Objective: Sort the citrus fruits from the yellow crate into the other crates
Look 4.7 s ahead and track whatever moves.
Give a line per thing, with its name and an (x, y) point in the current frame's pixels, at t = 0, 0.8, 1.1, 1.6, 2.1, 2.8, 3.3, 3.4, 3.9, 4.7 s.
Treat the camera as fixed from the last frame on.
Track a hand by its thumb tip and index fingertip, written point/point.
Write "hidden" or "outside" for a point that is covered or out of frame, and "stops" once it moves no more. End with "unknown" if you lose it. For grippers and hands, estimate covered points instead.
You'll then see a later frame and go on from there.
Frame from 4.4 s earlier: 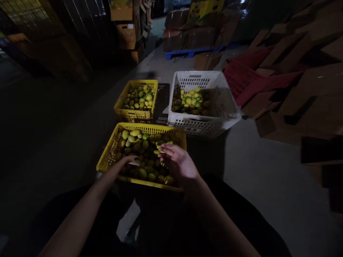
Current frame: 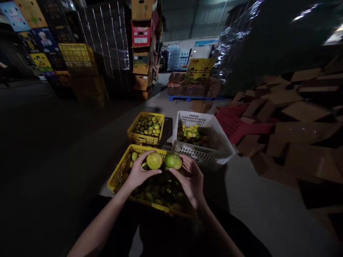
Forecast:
yellow lemon: (154, 161) (147, 158) (144, 168) (154, 173) (169, 165) (172, 163) (168, 167) (169, 169) (170, 173) (174, 172)
dark green citrus fruit: (173, 161) (174, 163) (176, 165) (163, 161) (151, 156) (154, 159) (151, 164) (150, 162) (147, 162) (150, 160)
left hand: (160, 170)/(155, 152) (143, 149)/(153, 156) (142, 155)/(147, 157) (150, 160)/(154, 163) (156, 158)/(150, 152) (161, 165)/(152, 154) (147, 156)/(155, 164) (145, 155)/(154, 162) (146, 157)/(151, 155) (146, 152)/(151, 151)
right hand: (170, 168)/(177, 156) (179, 155)/(171, 159) (179, 156)/(173, 160) (159, 168)/(157, 157) (163, 171)/(169, 158) (165, 169)/(173, 156) (170, 160)/(166, 161) (171, 160)/(168, 160) (170, 161)/(168, 164) (176, 159)/(169, 162)

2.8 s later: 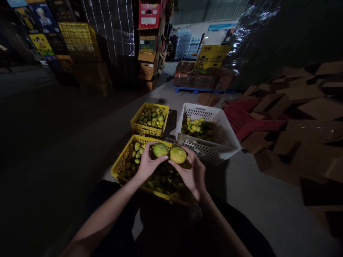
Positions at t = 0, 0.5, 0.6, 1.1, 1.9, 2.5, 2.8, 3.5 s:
yellow lemon: (178, 155) (174, 159) (175, 160) (175, 164) (179, 164) (182, 167) (178, 160) (179, 165)
dark green citrus fruit: (160, 150) (155, 155) (155, 153) (152, 153) (155, 151) (154, 158) (155, 155) (157, 162)
left hand: (167, 156)/(158, 144) (152, 146)/(160, 155) (150, 145)/(160, 153) (151, 147)/(156, 146) (151, 143)/(156, 141) (155, 148)/(159, 151) (150, 150)/(154, 147) (160, 150)/(160, 155)
right hand: (171, 161)/(180, 148) (176, 152)/(172, 153) (177, 152)/(174, 152) (176, 153)/(173, 156) (182, 151)/(175, 154) (185, 150)/(176, 156) (181, 152)/(176, 153) (181, 152)/(177, 153)

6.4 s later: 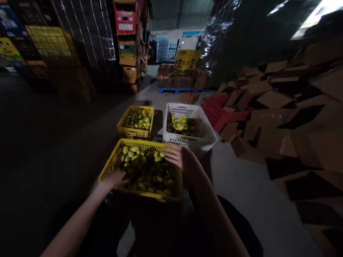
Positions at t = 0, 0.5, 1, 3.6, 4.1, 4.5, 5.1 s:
round yellow lemon: hidden hidden hidden (133, 140) (144, 143) (148, 145) (146, 146)
oblong yellow-green lemon: hidden hidden hidden (161, 140) (166, 144) (165, 145) (161, 148)
right hand: (178, 147)/(173, 143) (185, 146)/(182, 141) (187, 150)/(183, 150) (158, 145)/(163, 143) (159, 149)/(167, 139) (161, 148)/(164, 141) (156, 153)/(161, 140)

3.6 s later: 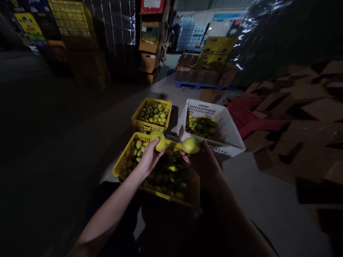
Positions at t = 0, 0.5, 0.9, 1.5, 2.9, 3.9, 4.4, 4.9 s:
round yellow lemon: (158, 141) (171, 146) (175, 149) (175, 151) (172, 145) (168, 149) (166, 157) (166, 163)
oblong yellow-green lemon: (191, 146) (197, 151) (196, 152) (191, 155) (192, 150) (186, 157) (181, 155) (178, 153)
left hand: (158, 135)/(160, 140) (177, 154)/(170, 139) (181, 159)/(174, 142) (181, 161)/(177, 142) (177, 152)/(171, 137) (165, 141)/(169, 144) (164, 147)/(168, 146) unknown
right hand: (186, 150)/(192, 150) (188, 156)/(199, 146) (191, 156)/(195, 147) (184, 160)/(192, 146) (185, 156)/(196, 149) (192, 149)/(184, 152) (185, 147)/(178, 144) (159, 169)/(163, 151)

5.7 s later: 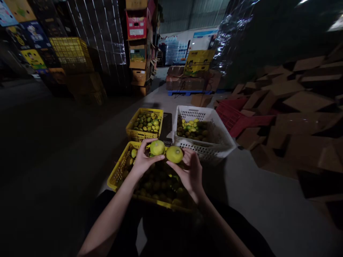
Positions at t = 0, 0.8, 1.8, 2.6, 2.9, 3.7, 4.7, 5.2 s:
round yellow lemon: (174, 155) (183, 160) (173, 157) (178, 163) (177, 170) (172, 159) (154, 152) (149, 156)
oblong yellow-green lemon: (157, 148) (149, 149) (153, 152) (152, 159) (152, 166) (153, 155) (150, 168) (165, 157)
left hand: (164, 156)/(157, 140) (147, 143)/(156, 145) (149, 145)/(158, 147) (152, 144)/(157, 151) (156, 151)/(159, 161) (149, 146)/(157, 146) (148, 147)/(152, 146) (144, 142)/(151, 149)
right hand: (168, 162)/(180, 150) (186, 148)/(179, 154) (175, 147)/(172, 150) (178, 147)/(174, 155) (177, 157)/(172, 165) (174, 149)/(172, 151) (147, 173)/(148, 157) (159, 162)/(165, 148)

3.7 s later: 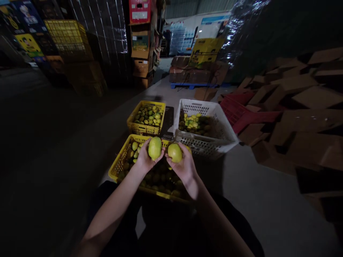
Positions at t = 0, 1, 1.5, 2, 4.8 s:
round yellow lemon: (175, 153) (156, 146) (151, 149) (150, 145) hidden
oblong yellow-green lemon: (155, 148) (152, 161) (167, 151) (169, 155) hidden
left hand: (151, 139)/(160, 139) (150, 141)/(155, 140) (146, 135)/(154, 142) (145, 133)/(153, 135) (144, 159)/(143, 161)
right hand: (177, 142)/(175, 145) (149, 166)/(150, 150) (161, 155)/(168, 142) (170, 149)/(169, 142) (184, 157)/(179, 156)

